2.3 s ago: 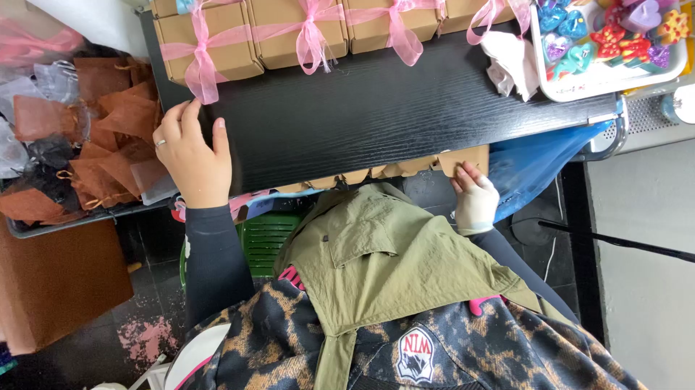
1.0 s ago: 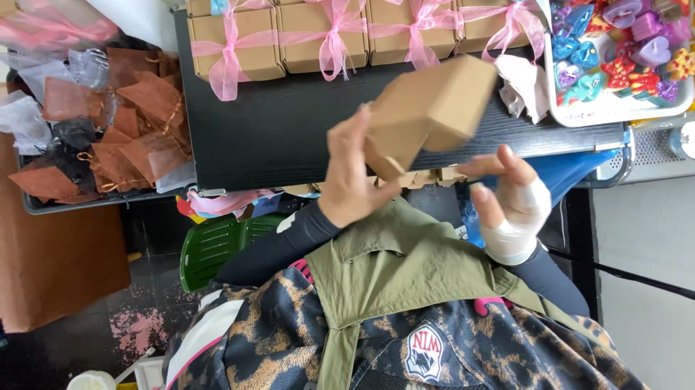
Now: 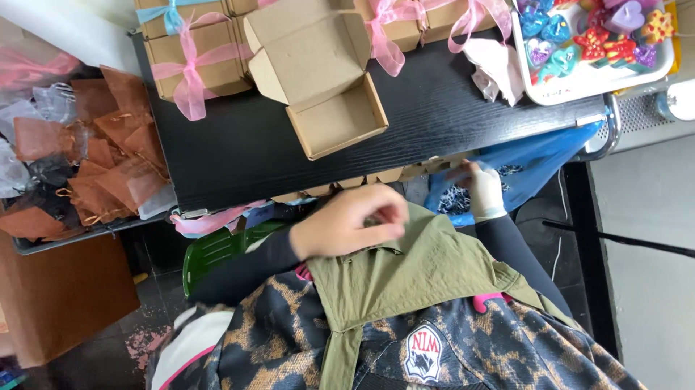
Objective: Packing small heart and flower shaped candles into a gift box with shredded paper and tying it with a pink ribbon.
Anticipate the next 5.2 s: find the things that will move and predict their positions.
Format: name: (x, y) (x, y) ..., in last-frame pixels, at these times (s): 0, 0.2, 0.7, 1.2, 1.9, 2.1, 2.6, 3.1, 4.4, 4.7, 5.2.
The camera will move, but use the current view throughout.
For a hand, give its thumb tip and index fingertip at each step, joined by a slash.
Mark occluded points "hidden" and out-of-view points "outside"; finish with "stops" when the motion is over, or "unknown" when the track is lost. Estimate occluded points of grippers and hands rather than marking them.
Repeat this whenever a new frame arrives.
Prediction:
clump of blue and white shredded paper: hidden hidden hidden (442, 165) (444, 170) (450, 168) (472, 173) (473, 164) (607, 163) (565, 149) (496, 163)
blue plastic bag: (521, 168) (520, 167) (513, 154) (510, 144) (513, 151) (513, 153) (514, 150) (512, 144) (511, 146) (500, 148) (517, 161)
left hand: (399, 234)/(399, 221) (440, 218)/(447, 207) (446, 180)/(445, 159) (442, 173)/(444, 146) (433, 181)/(429, 170) (440, 184)/(431, 175) (434, 179)/(433, 168) (432, 182)/(429, 173) (430, 181)/(431, 180) (434, 189)/(443, 139) (448, 144)/(467, 157)
right hand: (471, 160)/(458, 167) (472, 156)/(460, 157) (442, 179)/(443, 159) (440, 176)/(441, 165) (427, 182)/(444, 147) (444, 174)/(450, 162) (468, 168)/(470, 156) (457, 168)/(462, 163) (618, 156)/(618, 151) (633, 174)/(566, 140) (532, 142)/(511, 151)

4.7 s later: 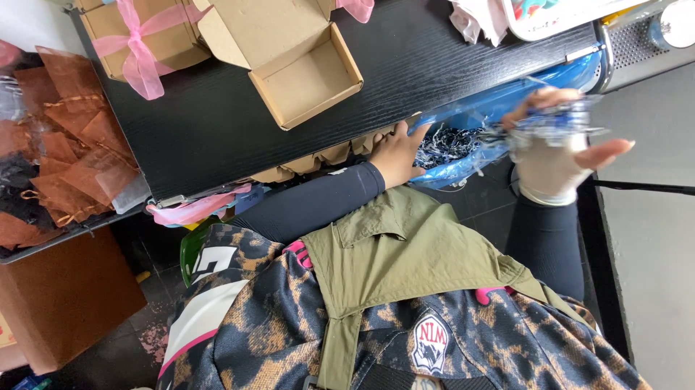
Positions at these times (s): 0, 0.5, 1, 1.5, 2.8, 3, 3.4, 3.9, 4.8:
clump of blue and white shredded paper: (549, 122) (475, 143) (377, 131) hidden (305, 101) (306, 98) (316, 111) (319, 110) (315, 105)
blue plastic bag: (483, 125) (503, 137) stops
left hand: (421, 172)/(427, 118) (430, 124)/(452, 136) (363, 92)/(413, 81) (329, 94)/(376, 63) (311, 154)/(290, 127) (317, 152)/(295, 127) (300, 162)/(288, 129) (308, 138)/(279, 123) (318, 145)/(308, 135)
right hand: (624, 146)/(551, 111) (512, 117)/(490, 128) (365, 205)/(363, 140) (353, 182)/(334, 148) (326, 153)/(313, 122) (320, 159)/(318, 114) (343, 149)/(338, 113) (341, 162)/(333, 122) (336, 161)/(329, 124)

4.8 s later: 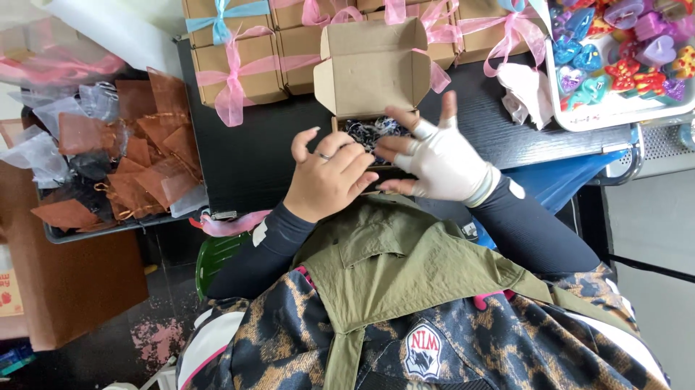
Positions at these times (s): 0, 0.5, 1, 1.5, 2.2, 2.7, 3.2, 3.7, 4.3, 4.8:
white wiping cloth: (526, 93) (526, 93) (520, 74) (481, 110) hidden hidden hidden (414, 164) (411, 164) (426, 175)
yellow flower candle with red dots: (684, 62) (684, 62) (684, 62) (684, 62) (691, 65) (535, 139) (414, 182) (401, 177) (401, 181) (413, 199)
left hand: (377, 170)/(368, 160) (378, 175)/(363, 155) (376, 174)/(360, 143) (372, 168)/(356, 133) (369, 167)/(352, 132) (372, 165)/(376, 157) (398, 194)/(414, 157) (384, 189)/(379, 127) (389, 188)/(375, 124) (416, 220)/(413, 159)
right hand: (386, 187)/(383, 152) (396, 182)/(398, 144) (456, 119)/(464, 105) (485, 129)/(495, 129) (673, 79)/outside (549, 145)/(554, 143) (429, 215)/(422, 151) (415, 197)/(412, 153) (416, 189)/(410, 162) (417, 187)/(420, 169)

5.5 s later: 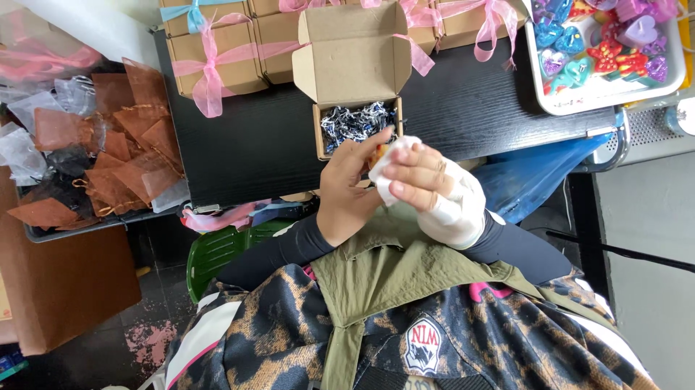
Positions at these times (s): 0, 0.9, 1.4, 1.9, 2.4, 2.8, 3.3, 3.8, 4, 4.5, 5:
white wiping cloth: (391, 168) (416, 210) (425, 205) (574, 113) (582, 110) (534, 121) (462, 138) (370, 159) (391, 167) (397, 171) (389, 195)
yellow flower candle with red dots: (379, 155) (407, 196) (400, 187) (295, 134) stops
teal heart candle: (578, 71) (578, 71) (578, 71) (578, 71) (585, 69) (581, 79) (384, 171) (380, 176) (385, 185) (376, 178) (401, 189)
left hand: (399, 181)/(387, 131) (399, 197)/(418, 169) (402, 212)/(409, 167) (314, 149)/(284, 125) (317, 144)/(290, 129) (317, 144)/(281, 113) (385, 189)/(391, 148) (377, 189)/(361, 126) (382, 203)/(369, 127) (391, 193)/(383, 147) (404, 207)/(408, 177)
right hand: (398, 187)/(397, 179) (417, 207)/(384, 176) (419, 191)/(405, 185) (585, 98)/(588, 81) (586, 91)/(598, 63) (566, 108)/(597, 72) (408, 171)/(415, 133) (392, 187)/(377, 147) (397, 190)/(388, 166) (397, 188)/(401, 190) (428, 182)/(385, 153)

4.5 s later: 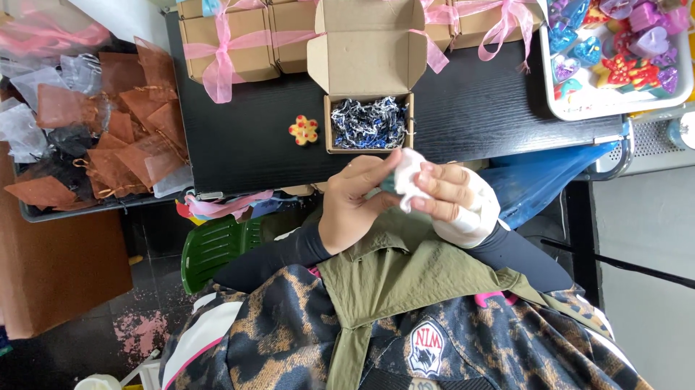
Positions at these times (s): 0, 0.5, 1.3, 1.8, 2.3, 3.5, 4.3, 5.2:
white wiping cloth: (409, 177) (403, 200) (509, 143) hidden hidden (411, 166) (381, 185) (381, 230)
teal heart candle: (389, 183) (417, 195) (379, 169) (279, 144) (283, 142) (276, 144) stops
purple heart candle: (668, 79) (668, 79) (668, 79) (668, 79) (669, 82) (363, 194) (366, 197) (385, 213)
left hand: (401, 198)/(397, 152) (415, 213)/(421, 184) (383, 187)/(380, 149) (280, 150)/(270, 136) (286, 149)/(274, 135) (365, 200)/(372, 156) (375, 210)/(367, 151) (395, 229)/(395, 189)
right hand: (409, 194)/(414, 196) (442, 189)/(398, 158) (510, 125)/(503, 139) (668, 89)/outside (649, 99)/(675, 85) (398, 208)/(404, 153) (387, 188)/(381, 172) (415, 210)/(369, 178)

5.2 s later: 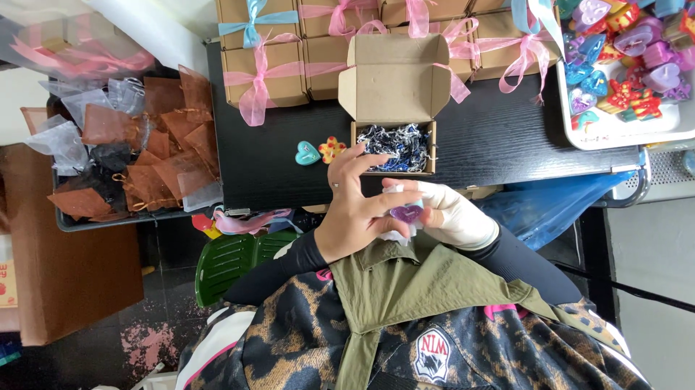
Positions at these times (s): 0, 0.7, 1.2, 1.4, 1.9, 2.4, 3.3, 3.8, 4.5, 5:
white wiping cloth: (400, 230) (417, 210) (508, 147) (517, 137) (537, 105) (535, 125) stops
purple heart candle: (406, 212) (385, 205) (273, 169) (286, 161) (286, 153) stops
gray organza pouch: (200, 188) (200, 188) (200, 188) (200, 188) hidden hidden (168, 160) (173, 178) (235, 191) (235, 191)
black organza pouch: hidden hidden hidden hidden hidden hidden hidden hidden (226, 168) (201, 148)
left hand: (410, 233)/(412, 194) (397, 224)/(395, 188) (286, 178)/(268, 156) (299, 171)/(280, 148) (255, 156)/(231, 142) (218, 185)/(192, 161) (156, 170)/(105, 145) (163, 169)/(161, 151) (233, 171)/(225, 161) (188, 142)/(191, 146)
right hand: (430, 215)/(386, 185) (422, 207)/(402, 178) (503, 165)/(502, 155) (476, 163)/(496, 134) (502, 142)/(523, 120) (476, 137)/(479, 130) (467, 135)/(470, 134) (481, 138)/(482, 134) (534, 130)/(530, 127) (521, 117)/(516, 119)

